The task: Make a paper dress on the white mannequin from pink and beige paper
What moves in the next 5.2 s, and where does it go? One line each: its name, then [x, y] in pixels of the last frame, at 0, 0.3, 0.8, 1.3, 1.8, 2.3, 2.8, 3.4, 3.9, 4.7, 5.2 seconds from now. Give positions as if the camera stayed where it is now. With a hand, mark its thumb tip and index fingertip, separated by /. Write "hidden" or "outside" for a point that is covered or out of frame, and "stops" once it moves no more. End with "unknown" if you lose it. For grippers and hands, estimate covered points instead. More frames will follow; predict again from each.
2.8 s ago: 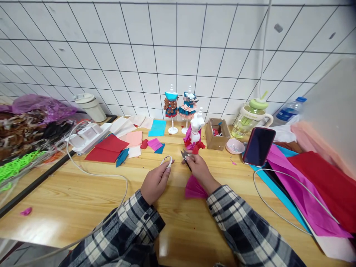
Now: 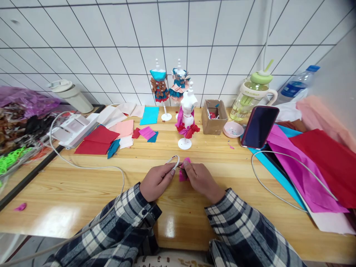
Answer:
thin white tape roll: [173, 164] [173, 163] [173, 165] [172, 165] [159, 158] [154, 157] stops
black thread snips: [183, 169] [183, 168] [180, 170] [179, 170] [192, 169] [216, 175] [218, 179] [218, 170] stops
pleated pink paper fan: [185, 171] [185, 171] [185, 171] [185, 171] [185, 171] [195, 174] [193, 178] [191, 176] [184, 177] stops
left hand: [175, 172]/[183, 163] [174, 171]/[183, 163] [175, 173]/[183, 168] [174, 172]/[181, 166] [165, 161]/[167, 160] [191, 185]/[194, 170] [195, 184]/[197, 171] [191, 176]/[192, 176] [188, 176]/[186, 177] [187, 178]/[190, 179] [189, 174]/[190, 175]
right hand: [184, 162]/[186, 178] [184, 162]/[187, 179] [182, 164]/[185, 181] [180, 163]/[184, 179] [192, 159]/[194, 172] [211, 170]/[214, 169] [211, 178]/[210, 173] [208, 177]/[205, 177] [193, 180]/[190, 171] [194, 177]/[192, 177] [196, 177]/[192, 174]

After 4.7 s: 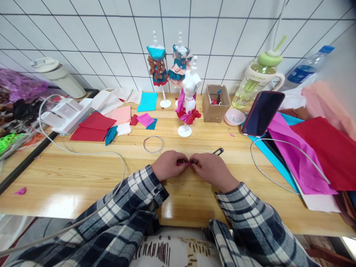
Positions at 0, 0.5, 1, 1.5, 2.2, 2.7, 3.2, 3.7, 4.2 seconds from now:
pleated pink paper fan: [184, 162] [185, 160] [184, 156] [183, 155] [183, 155] [184, 155] [187, 154] [189, 157] [184, 153]
left hand: [187, 164]/[189, 165] [189, 161]/[189, 162] [190, 156]/[187, 158] [188, 155]/[186, 157] [189, 153]/[186, 156] [191, 155]/[188, 158] [190, 154]/[189, 157] [190, 156]/[190, 159] [191, 160]/[189, 147]
right hand: [194, 163]/[191, 163] [195, 163]/[191, 160] [195, 157]/[194, 156] [196, 155]/[195, 152] [193, 157]/[188, 153] [192, 155]/[193, 155] [199, 151]/[200, 154] [198, 160]/[191, 156] [197, 154]/[196, 153]

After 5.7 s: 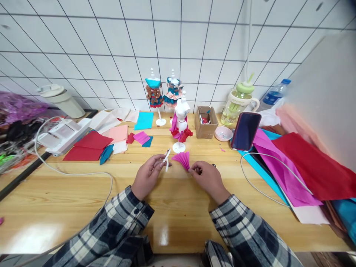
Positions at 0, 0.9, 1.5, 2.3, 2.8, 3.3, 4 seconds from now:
thin white tape roll: [166, 159] [171, 164] [170, 163] [171, 166] [171, 165] [174, 168] [172, 163]
left hand: [164, 162]/[165, 157] [176, 165]/[176, 159] [179, 170]/[172, 150] [182, 176]/[176, 153] [176, 177]/[181, 158] [181, 179]/[188, 173] [173, 166]/[178, 162]
right hand: [192, 169]/[193, 171] [179, 171]/[184, 168] [180, 172]/[182, 168] [181, 173]/[179, 171] [183, 173]/[180, 174] [185, 173]/[182, 174] [200, 166]/[197, 159]

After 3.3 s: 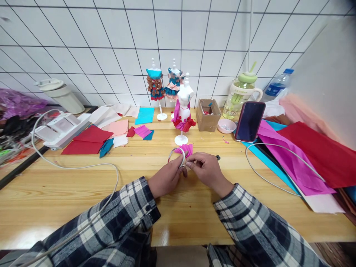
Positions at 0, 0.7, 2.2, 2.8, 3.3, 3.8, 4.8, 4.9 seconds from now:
thin white tape roll: [177, 157] [175, 153] [182, 156] [182, 156] [181, 156] [171, 150] stops
black thread snips: [216, 158] [216, 158] [195, 158] [190, 159] [190, 159] [188, 163] [188, 177] [190, 174]
left hand: [184, 168]/[191, 163] [176, 156]/[180, 153] [183, 161]/[187, 154] [184, 162]/[188, 153] [183, 162]/[187, 153] [178, 159]/[176, 143] [177, 161]/[180, 143] [178, 160]/[180, 142]
right hand: [188, 163]/[185, 164] [204, 156]/[201, 150] [197, 155]/[193, 164] [187, 162]/[185, 160] [189, 161]/[187, 165] [188, 161]/[189, 169] [185, 162]/[182, 174] [187, 159]/[184, 171]

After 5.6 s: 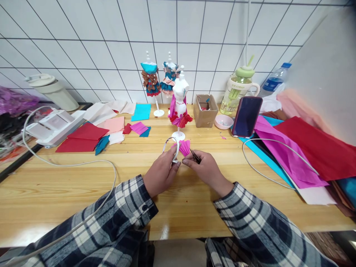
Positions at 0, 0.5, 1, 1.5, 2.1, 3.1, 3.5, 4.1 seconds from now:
thin white tape roll: [171, 149] [163, 143] [167, 146] [168, 146] [167, 146] [147, 146] stops
black thread snips: [195, 156] [190, 161] [184, 167] [183, 167] [186, 166] [187, 164] stops
left hand: [178, 162]/[180, 145] [171, 154]/[170, 135] [174, 157]/[175, 140] [175, 158]/[175, 140] [175, 157]/[174, 139] [173, 164]/[175, 161] [171, 160]/[173, 159] [171, 156]/[170, 157]
right hand: [183, 160]/[184, 162] [188, 153]/[183, 162] [181, 157]/[180, 170] [180, 159]/[180, 171] [182, 159]/[184, 169] [186, 168]/[185, 165] stops

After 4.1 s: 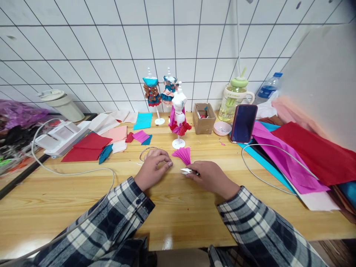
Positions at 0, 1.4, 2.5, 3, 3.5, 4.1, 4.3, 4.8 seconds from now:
pleated pink paper fan: [183, 155] [187, 153] [179, 167] [178, 167] [177, 167] [179, 167] [183, 164] [184, 166]
left hand: [172, 163]/[171, 165] [185, 160]/[193, 159] [186, 167]/[183, 170] [186, 168]/[184, 171] [187, 169]/[186, 171] [188, 167]/[187, 168] [187, 167]/[186, 170] [183, 165]/[180, 175]
right hand: [186, 177]/[186, 174] [205, 149]/[200, 146] [191, 165]/[194, 152] [190, 167]/[186, 167] [189, 166]/[187, 166] [187, 165]/[189, 165] [192, 160]/[195, 163] [192, 165]/[191, 160]

